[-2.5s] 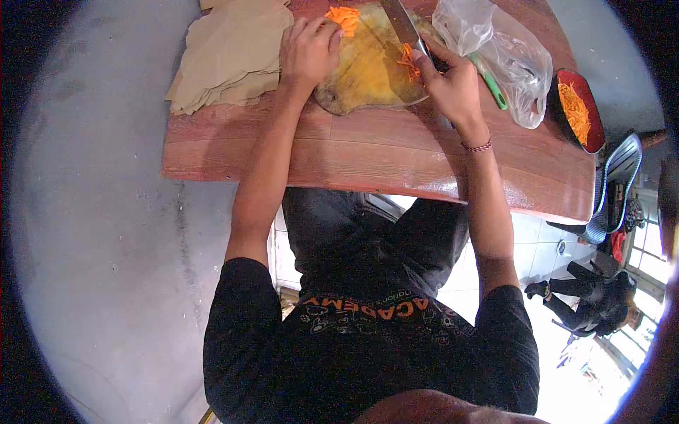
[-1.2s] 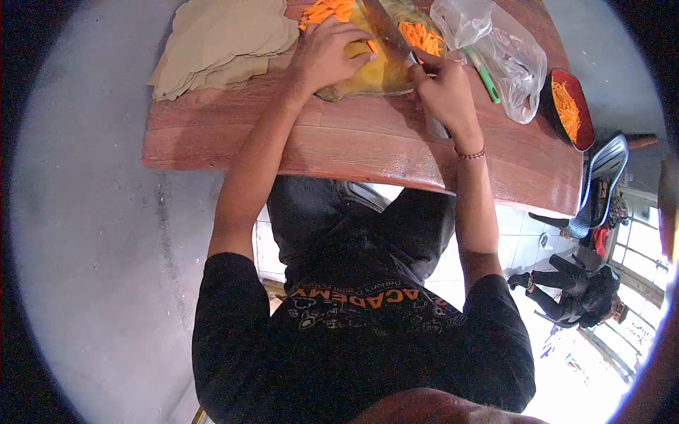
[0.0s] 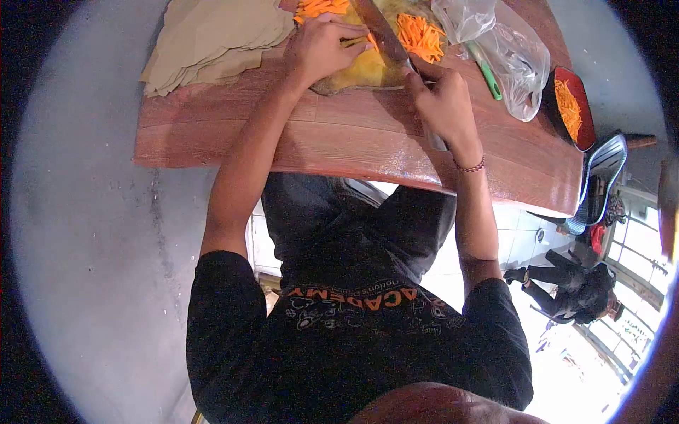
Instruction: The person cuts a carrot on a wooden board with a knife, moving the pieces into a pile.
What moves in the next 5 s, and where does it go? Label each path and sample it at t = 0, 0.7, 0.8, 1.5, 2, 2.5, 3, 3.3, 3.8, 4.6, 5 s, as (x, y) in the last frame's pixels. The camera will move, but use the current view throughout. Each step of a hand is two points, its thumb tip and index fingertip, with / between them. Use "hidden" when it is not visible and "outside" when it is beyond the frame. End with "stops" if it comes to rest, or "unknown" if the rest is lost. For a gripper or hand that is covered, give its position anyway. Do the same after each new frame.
large kitchen knife: (395, 47) (392, 48) (393, 49) (399, 48) (410, 45) (390, 55) (410, 51) (406, 53) (404, 59) (392, 54) (397, 44)
carrot slice: hidden hidden hidden hidden hidden (327, 18) (370, 41) (378, 45) (381, 48) (381, 47) (368, 44)
left hand: (368, 47)/(364, 33) (368, 43)/(358, 35) (369, 42)/(360, 34) (368, 43)/(357, 33) (368, 45)/(362, 32) (335, 21)/(339, 9) (376, 47)/(364, 33) (379, 47)/(374, 35) (377, 53)/(372, 42) (377, 60)/(374, 50) (353, 48)/(358, 34)
right hand: (407, 70)/(411, 59) (404, 75)/(408, 61) (404, 74)/(405, 68) (410, 69)/(414, 63) (420, 67)/(423, 66) (406, 82)/(407, 70) (428, 80)/(427, 67) (425, 82)/(423, 71) (414, 89)/(419, 74) (390, 76)/(398, 75) (398, 63)/(406, 67)

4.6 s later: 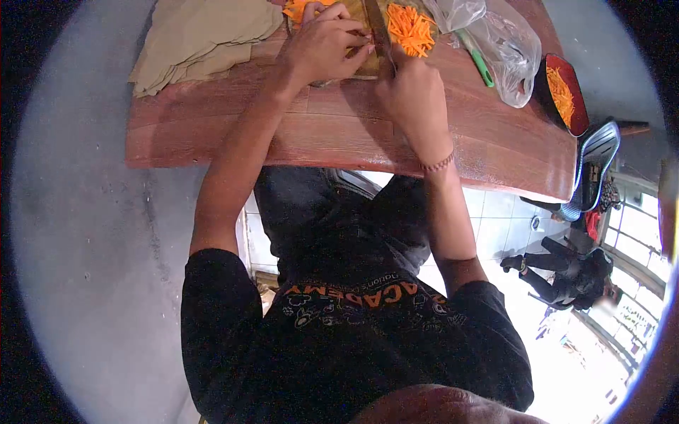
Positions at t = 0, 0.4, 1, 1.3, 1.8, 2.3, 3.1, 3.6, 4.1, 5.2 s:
large kitchen knife: (383, 42) (388, 32) (393, 34) (374, 43) (371, 45) (369, 29) (403, 26) (395, 35) (390, 42) (381, 43)
carrot slice: (371, 37) (359, 34) (357, 34) (360, 36) (357, 39) (358, 40) hidden hidden hidden hidden
left hand: (369, 50)/(364, 40) (344, 38)/(348, 25) (352, 45)/(349, 30) (352, 46)/(349, 32) (348, 44)/(344, 39) (350, 45)/(347, 38) (308, 8)/(302, 3) (322, 3)/outside (362, 40)/(354, 28) (361, 41)/(354, 30)
right hand: (382, 64)/(390, 63) (390, 52)/(398, 55) (396, 57)/(403, 56) (382, 72)/(388, 70) (375, 75)/(384, 75) (370, 53)/(379, 56) (400, 50)/(410, 49) (399, 61)/(405, 62) (397, 68)/(401, 73) (394, 68)/(395, 62)

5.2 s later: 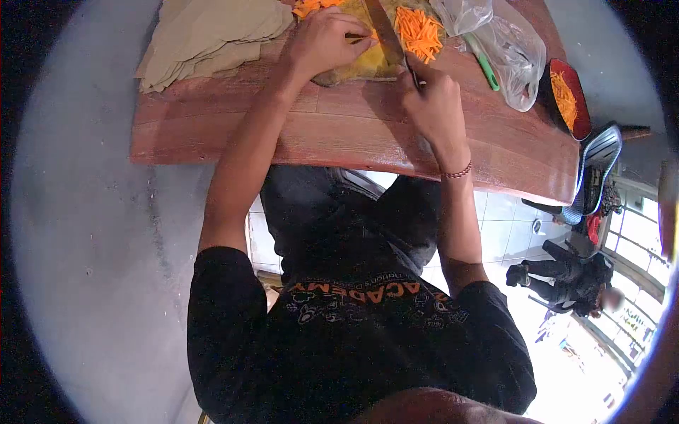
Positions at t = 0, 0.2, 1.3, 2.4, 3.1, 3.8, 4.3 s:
large kitchen knife: (392, 46) (391, 45) (386, 44) (383, 43) (401, 29) (409, 24) (399, 25)
left hand: (370, 43)/(363, 31) (371, 42)/(363, 34) (366, 42)/(359, 35) (363, 44)/(362, 35) (366, 43)/(365, 36) outside outside
right hand: (404, 70)/(405, 64) (404, 70)/(406, 67) (398, 68)/(401, 63) (393, 73)/(397, 64) (403, 51)/(410, 52) (413, 46)/(417, 46) (402, 48)/(408, 38)

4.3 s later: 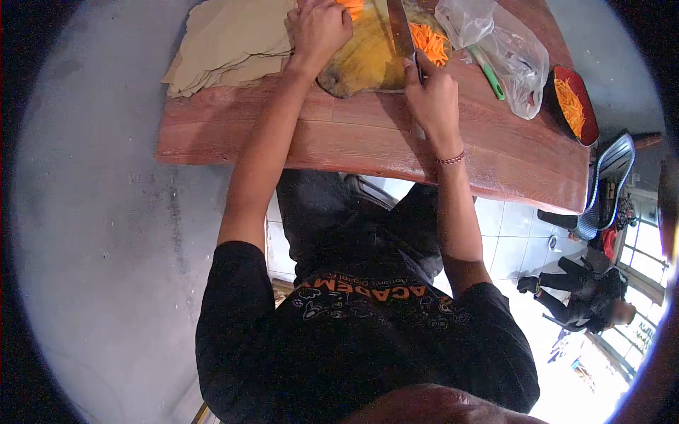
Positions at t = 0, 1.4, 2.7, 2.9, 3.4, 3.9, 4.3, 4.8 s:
large kitchen knife: (404, 40) (409, 59) (393, 62) (390, 61) (387, 56) (402, 43) (411, 49) (404, 55)
left hand: (348, 16)/(339, 10) (375, 60)/(370, 48) (379, 60)/(374, 50) (376, 61)/(372, 53) (379, 60)/(372, 53) (378, 59)/(374, 49) (379, 62)/(378, 49) (383, 66)/(383, 51)
right hand: (407, 61)/(413, 51) (415, 89)/(421, 89) (398, 91)/(406, 87) (393, 91)/(400, 85) (393, 81)/(399, 79) (408, 60)/(414, 62) (418, 69)/(423, 71) (410, 80)/(417, 81)

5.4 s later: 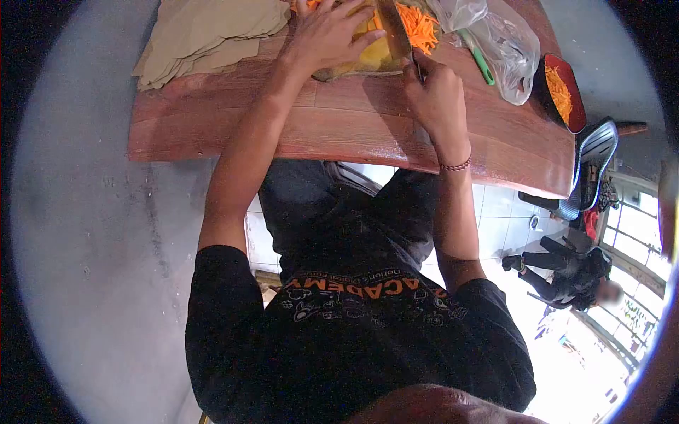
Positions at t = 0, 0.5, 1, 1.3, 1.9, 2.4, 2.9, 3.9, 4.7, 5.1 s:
large kitchen knife: (398, 38) (399, 41) (395, 43) (389, 36) (391, 34) (393, 14) (400, 30) (395, 45) (385, 48) (379, 25)
carrot slice: (377, 24) (375, 27) (380, 39) (379, 36) (378, 35) (376, 28) (365, 36) (371, 42) stops
left hand: (378, 33)/(367, 10) (368, 33)/(367, 10) (378, 58)/(375, 34) (377, 56)/(372, 36) (371, 46)/(374, 36) (367, 49)/(370, 38) (358, 44)/(358, 28) (367, 51)/(365, 38) (367, 51)/(362, 42) (362, 52)/(364, 41)
right hand: (408, 63)/(413, 69) (410, 69)/(412, 69) (403, 70)/(407, 67) (395, 59)/(399, 57) (397, 68)/(403, 66) (394, 36)/(404, 39) (402, 56)/(408, 53) (403, 69)/(406, 70) (388, 77)/(396, 73) (379, 48)/(389, 41)

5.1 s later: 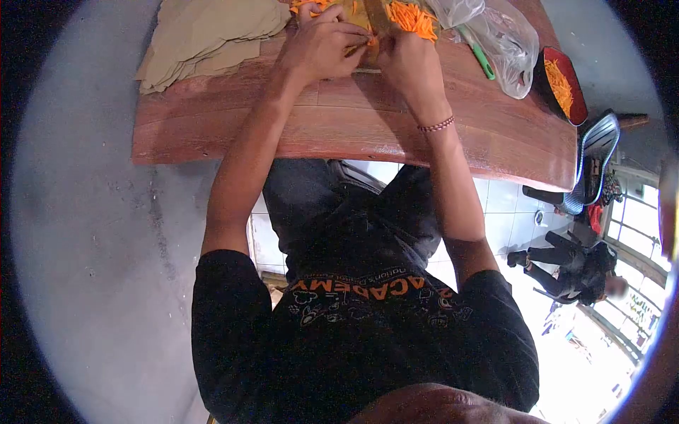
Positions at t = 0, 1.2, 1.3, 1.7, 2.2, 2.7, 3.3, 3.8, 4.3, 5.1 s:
large kitchen knife: (379, 23) (378, 29) (374, 24) (380, 27) (396, 26) (370, 29) (386, 14) (395, 21) (398, 22) (393, 37)
left hand: (362, 50)/(364, 40) (365, 51)/(364, 37) (359, 50)/(362, 37) (354, 37)/(357, 25) (349, 31)/(348, 16) (349, 30)/(350, 16) (349, 39)/(358, 26) (319, 4)/outside outside (368, 52)/(358, 42)
right hand: (380, 46)/(389, 38) (378, 53)/(387, 55) (375, 39)/(385, 42) (384, 48)/(394, 55) (394, 55)/(406, 54) (373, 54)/(380, 49) (386, 36)/(392, 40) (390, 53)/(402, 54) (405, 49)/(411, 54) (401, 68)/(405, 72)

